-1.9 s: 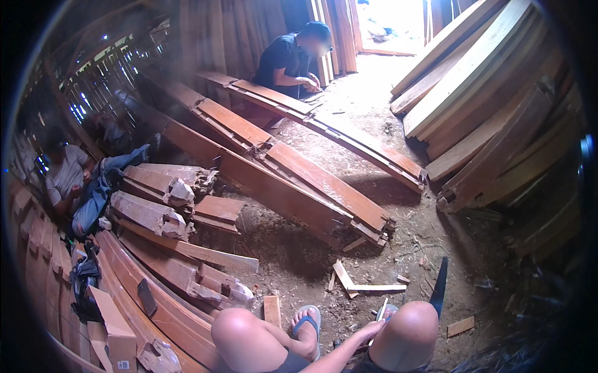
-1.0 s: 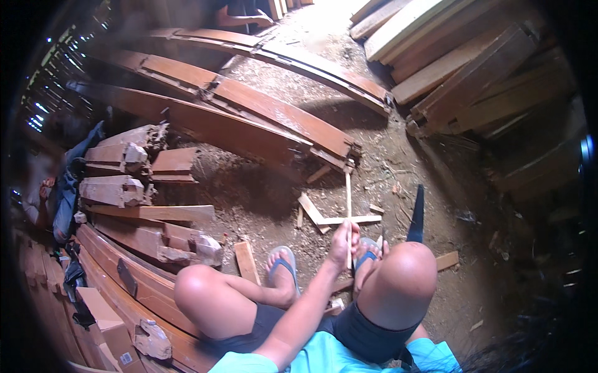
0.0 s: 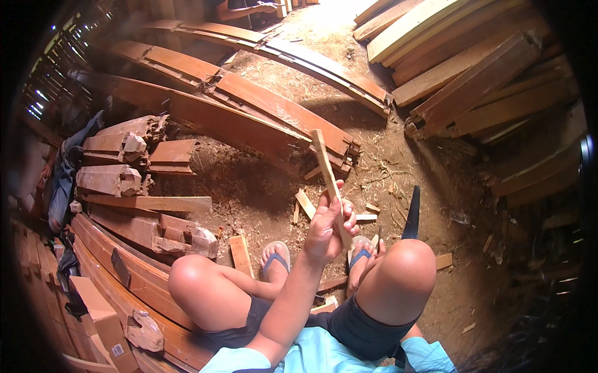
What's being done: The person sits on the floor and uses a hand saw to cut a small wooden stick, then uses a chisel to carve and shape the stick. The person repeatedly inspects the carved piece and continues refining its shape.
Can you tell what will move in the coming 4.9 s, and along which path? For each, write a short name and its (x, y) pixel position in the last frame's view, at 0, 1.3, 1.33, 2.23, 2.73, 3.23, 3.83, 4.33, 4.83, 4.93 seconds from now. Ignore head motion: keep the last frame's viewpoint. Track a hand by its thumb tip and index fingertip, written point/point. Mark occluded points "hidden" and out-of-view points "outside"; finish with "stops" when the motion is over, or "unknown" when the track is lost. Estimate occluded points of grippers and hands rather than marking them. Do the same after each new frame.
thin pale wooden stick: (332, 189) (332, 204) (333, 207) (358, 208) (336, 269) (321, 290) (324, 286) (327, 287) stops
blue-handled chisel: (379, 239) (380, 240) (384, 242) (468, 306) (361, 282) (350, 293) (346, 292) (335, 287) stops
left hand: (332, 198)/(340, 184) (339, 201)/(337, 207) (337, 208)/(336, 213) (351, 211)/(368, 211) (333, 267)/(341, 273) (323, 293)/(327, 295) (320, 283)/(331, 289) (321, 284)/(333, 294) (323, 286)/(339, 292) (324, 286)/(340, 293)
right hand: (373, 272)/(379, 262) (375, 255)/(380, 244) (380, 252)/(385, 241) (484, 303)/(493, 277) (355, 283)/(359, 263) (348, 298)/(346, 282) (344, 295)/(342, 284) (341, 299)/(338, 286) stops

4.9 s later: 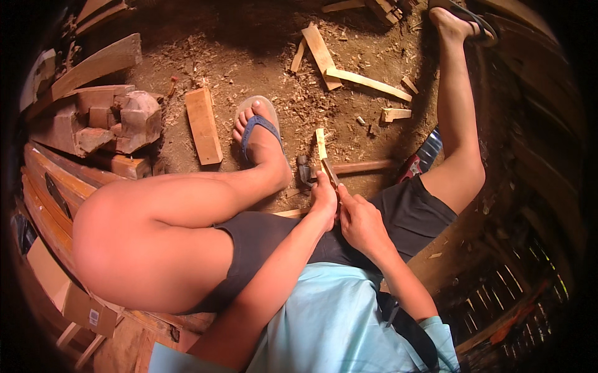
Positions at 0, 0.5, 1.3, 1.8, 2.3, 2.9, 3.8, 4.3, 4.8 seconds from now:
blue-handled chisel: (336, 183) (335, 175) (329, 176) (337, 182) (335, 172) (336, 171) (337, 164) (335, 165) (334, 173)
right hand: (343, 207)/(341, 185) (342, 202)/(339, 181) (336, 199)/(335, 180) (344, 207)/(344, 185) (341, 196)/(343, 177) (340, 192)/(340, 175) (338, 184)/(340, 171) stops

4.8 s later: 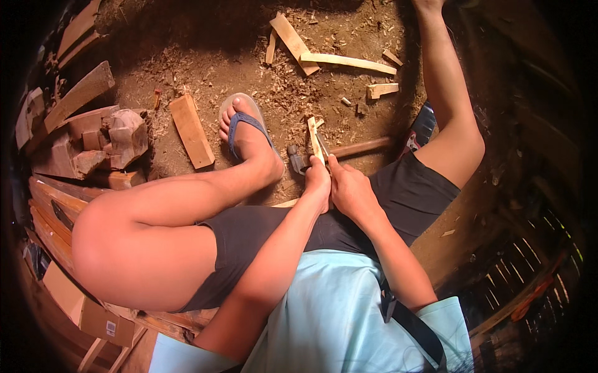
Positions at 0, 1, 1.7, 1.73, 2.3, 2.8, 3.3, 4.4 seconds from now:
thin pale wooden stick: (318, 153) (320, 154) (313, 151) (314, 151) (317, 152) (317, 153) (336, 169) (341, 159)
blue-handled chisel: (327, 156) (324, 134) (311, 131) (313, 130) (321, 131) (320, 137) hidden (349, 115)
left hand: (313, 152)/(332, 163) (314, 150)/(333, 164) (312, 148)/(326, 162) (312, 149)/(326, 163) (313, 151)/(330, 163) (312, 150)/(330, 166) (325, 157)/(343, 180) (332, 153)/(353, 180)
right hand: (331, 169)/(333, 150) (327, 154)/(328, 136) (316, 152)/(320, 145) (316, 152)/(319, 144) (321, 154)/(327, 135) (319, 154)/(325, 133) (334, 138)/(335, 119) (341, 116)/(339, 121)

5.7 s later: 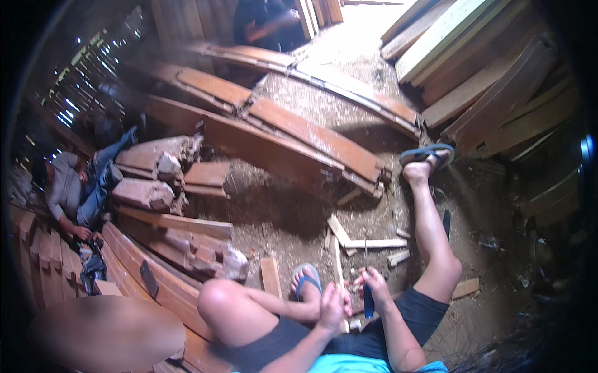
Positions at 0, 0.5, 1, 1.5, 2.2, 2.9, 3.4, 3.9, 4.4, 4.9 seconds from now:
thin pale wooden stick: (340, 282) (300, 283) (306, 283) (301, 278) (359, 295) (347, 288) stops
blue-handled chisel: (367, 280) (370, 282) (366, 282) (367, 284) (391, 283) (368, 288) (354, 294) (356, 290) (354, 288) (354, 285)
left hand: (337, 285)/(346, 287) (295, 279)/(306, 295) (302, 280)/(313, 298) (301, 281)/(311, 284) (362, 284)/(367, 292) (343, 287)/(353, 292) (342, 285)/(351, 299) stops
right hand: (364, 274)/(361, 272) (362, 278)/(363, 272) (357, 283)/(358, 277) (357, 286)/(359, 280) (383, 283)/(391, 271) (365, 295)/(370, 279) (356, 306)/(358, 289) (360, 305)/(361, 292) (359, 303)/(358, 291) (357, 303)/(357, 290)

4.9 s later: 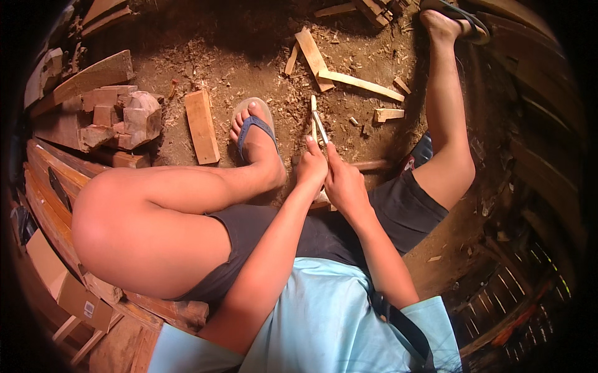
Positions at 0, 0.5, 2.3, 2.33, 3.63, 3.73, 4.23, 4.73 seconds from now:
right hand: (329, 169)/(330, 148) (330, 167)/(329, 147) (331, 166)/(332, 146) (331, 165)/(331, 145) (329, 161)/(328, 140) (330, 151)/(329, 130) (329, 159)/(328, 139) (328, 159)/(329, 140)

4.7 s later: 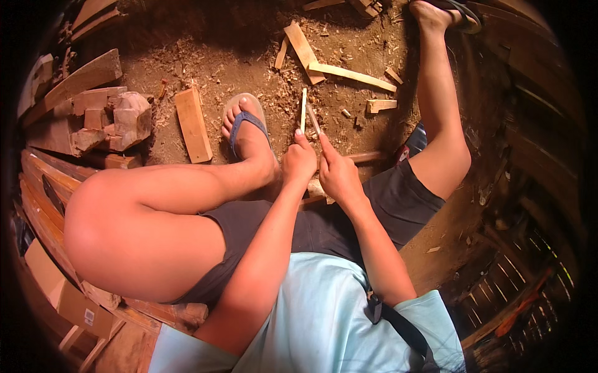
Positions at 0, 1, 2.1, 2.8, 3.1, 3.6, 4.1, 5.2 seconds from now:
thin pale wooden stick: (303, 126) (303, 123) (302, 123) (304, 125) (302, 125) (301, 126) (368, 140) (315, 150)
blue-handled chisel: (318, 131) (315, 119) (315, 119) (314, 117) (315, 119) (316, 111) (399, 119) (405, 127)
left hand: (301, 131)/(303, 153) (299, 129)/(301, 153) (301, 128)/(302, 150) (302, 129)/(304, 152) (301, 129)/(303, 153) (299, 131)/(302, 154) (348, 148)/(361, 186) (255, 177)/(237, 158)
right hand: (323, 151)/(323, 132) (318, 146)/(319, 126) (318, 143)/(320, 123) (317, 141)/(319, 122) (314, 140)/(321, 122) (315, 133)/(320, 114) (389, 118)/(383, 114) (390, 131)/(388, 125)

